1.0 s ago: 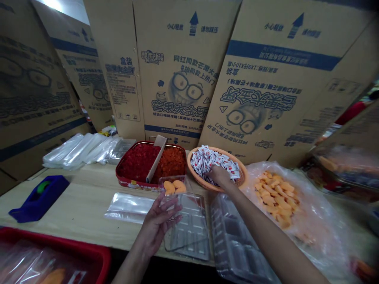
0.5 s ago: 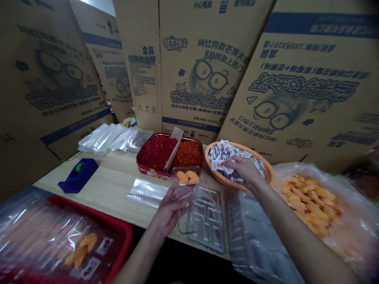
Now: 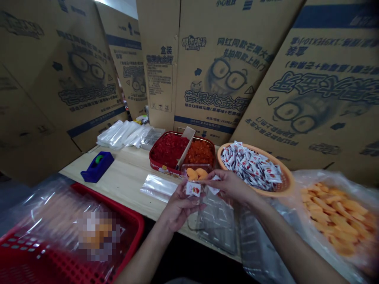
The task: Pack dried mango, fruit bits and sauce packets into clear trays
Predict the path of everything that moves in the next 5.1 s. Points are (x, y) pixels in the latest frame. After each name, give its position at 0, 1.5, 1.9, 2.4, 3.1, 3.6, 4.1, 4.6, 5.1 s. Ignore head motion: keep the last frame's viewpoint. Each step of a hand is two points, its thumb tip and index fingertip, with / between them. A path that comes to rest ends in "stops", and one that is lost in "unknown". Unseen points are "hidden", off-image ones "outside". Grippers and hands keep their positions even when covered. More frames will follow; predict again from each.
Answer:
clear compartment tray: (197, 191) (153, 173) (156, 170) (156, 169) (155, 169) (153, 169) (153, 169) (146, 169) (143, 170)
white sauce packets: (203, 188) (150, 170) (154, 167) (153, 166) (153, 166) (152, 166) (153, 166) (145, 166) (141, 166)
left hand: (197, 203)/(190, 180) (146, 179)/(140, 166) (150, 175)/(144, 164) (150, 174)/(145, 163) (150, 174)/(146, 163) (147, 173)/(144, 162) (148, 172)/(144, 162) (138, 173)/(135, 162) (135, 172)/(132, 162)
right hand: (206, 182)/(206, 182) (195, 170)/(195, 170) (189, 158)/(193, 158) (167, 171)/(167, 172) (161, 171)/(162, 170) (164, 170)/(163, 172) (160, 171)/(160, 170) (171, 161)/(169, 164) (171, 160)/(170, 163)

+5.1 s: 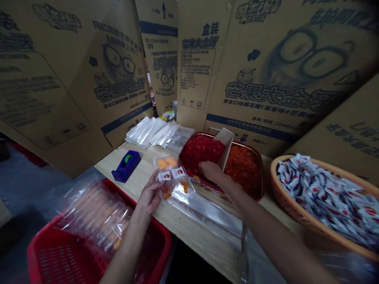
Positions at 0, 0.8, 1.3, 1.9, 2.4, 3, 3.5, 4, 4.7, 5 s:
clear compartment tray: (173, 178) (183, 183) (192, 195) (195, 206) (202, 213) (205, 218) (204, 226) (223, 256) (231, 258) (272, 265)
clear tray lid: (271, 263) (271, 263) (271, 263) (271, 263) (271, 263) (271, 263) (282, 274) (222, 247) (228, 252) (266, 258)
white sauce packets: (171, 174) (181, 178) (190, 190) (194, 199) (199, 205) (203, 211) (202, 218) (213, 243) (228, 247) (273, 255)
left hand: (165, 181)/(160, 167) (175, 188)/(170, 171) (183, 203)/(177, 181) (186, 212)/(180, 188) (196, 218)/(189, 191) (193, 224)/(186, 197) (192, 233)/(185, 201) (201, 239)/(203, 218) (219, 267)/(216, 224) (229, 223)/(229, 206)
right hand: (204, 168)/(201, 171) (238, 188)/(235, 188) (237, 185)/(235, 185) (238, 186)/(235, 187) (213, 230)/(209, 214) (263, 215)/(258, 210) (282, 219)/(272, 223) (201, 191)/(204, 192) (234, 222)/(231, 212) (287, 253)/(281, 241)

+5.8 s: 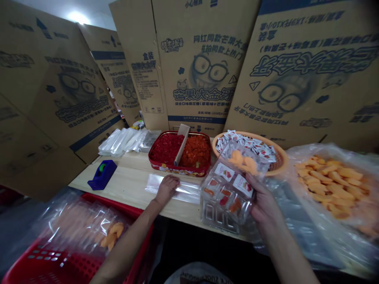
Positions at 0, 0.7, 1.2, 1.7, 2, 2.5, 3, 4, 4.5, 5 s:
clear compartment tray: (231, 183) (249, 178) (254, 179) (255, 176) (247, 164) (254, 160) (253, 156) (232, 169) (217, 188) (209, 207)
clear tray lid: (231, 183) (250, 178) (256, 180) (258, 177) (253, 165) (260, 161) (262, 157) (238, 171) (217, 188) (210, 208)
clear plastic bag: (176, 189) (176, 190) (179, 205) (190, 199) (215, 212) (216, 213) (220, 216) (218, 225) (208, 247) (201, 240)
white sauce packets: (234, 178) (251, 175) (258, 177) (258, 173) (245, 163) (256, 159) (250, 154) (231, 170) (215, 184) (209, 203)
left hand: (179, 185)/(181, 185) (188, 196)/(190, 195) (193, 201)/(191, 189) (191, 189)/(189, 195) (210, 200)/(207, 205) (213, 212)/(203, 199) (215, 217)/(205, 203) (207, 209)/(199, 195) (203, 195)/(204, 191) (196, 196)/(198, 189)
right hand: (242, 174)/(243, 171) (265, 174)/(263, 168) (273, 177)/(272, 172) (276, 171)/(274, 168) (267, 161)/(265, 157) (278, 160)/(275, 157) (280, 157)/(274, 155) (255, 167)/(250, 159) unknown

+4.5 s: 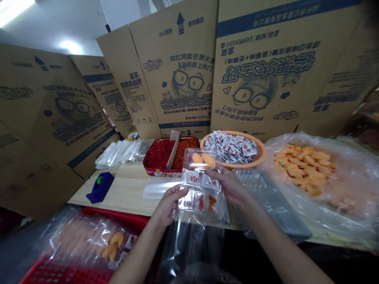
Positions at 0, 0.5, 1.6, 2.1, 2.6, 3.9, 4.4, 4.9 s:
clear compartment tray: (201, 183) (197, 201) (105, 248) (119, 236) stops
clear compartment tray: hidden hidden hidden (262, 207) (264, 198) (250, 198) (235, 193) (224, 189)
clear tray lid: (201, 183) (196, 201) (105, 248) hidden hidden hidden hidden hidden
clear plastic bag: (194, 233) (191, 229) (95, 247) (112, 235) stops
white sauce packets: (201, 180) (199, 199) (122, 251) (132, 241) stops
dried mango piece: hidden hidden hidden hidden hidden (244, 175) (232, 177) (220, 174)
left hand: (188, 189)/(191, 187) (183, 192)/(186, 186) (93, 254)/(88, 258) unknown

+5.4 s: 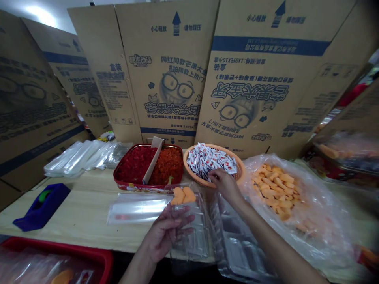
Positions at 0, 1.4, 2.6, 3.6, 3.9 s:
clear compartment tray: (185, 215) (171, 205) (137, 218) (114, 201) (115, 191)
white sauce packets: hidden (170, 197) (123, 217) (105, 196) (108, 188)
dried mango piece: (178, 196) (160, 188) (127, 194) (92, 189) (98, 181)
dried mango piece: (189, 194) (169, 185) (136, 188) (104, 183) (107, 175)
left hand: (180, 221)/(177, 202) (163, 224)/(163, 195) (128, 230)/(131, 205) (96, 211)/(98, 193) (102, 201)/(103, 184)
right hand: (209, 177)/(207, 177) (173, 191)/(173, 192) (127, 212)/(124, 217) (143, 179)/(143, 180) (141, 173)/(141, 175)

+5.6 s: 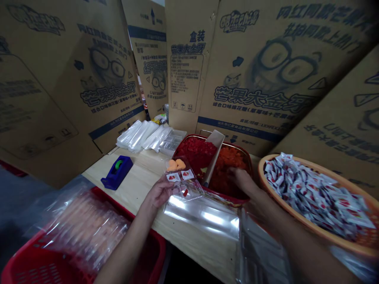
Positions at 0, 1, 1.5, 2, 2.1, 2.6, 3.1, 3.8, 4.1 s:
clear compartment tray: (182, 179) (179, 178) (178, 178) (178, 179) (178, 178) (178, 179) (171, 190) (187, 224) (191, 230)
white sauce packets: (180, 176) (179, 175) (174, 177) (173, 177) (173, 176) (173, 177) (169, 185) (185, 217) (188, 224)
dried mango piece: (172, 166) (172, 165) (171, 166) (171, 166) (171, 165) (171, 166) (162, 173) (178, 198) (181, 204)
dried mango piece: (181, 164) (180, 163) (179, 164) (179, 164) (179, 164) (179, 165) (173, 171) (191, 197) (194, 202)
left hand: (175, 185)/(177, 171) (174, 185)/(175, 170) (174, 184)/(176, 169) (174, 184)/(175, 169) (174, 184)/(175, 169) (174, 184)/(175, 169) (161, 195)/(162, 180) (177, 230)/(175, 204) (179, 237)/(178, 211)

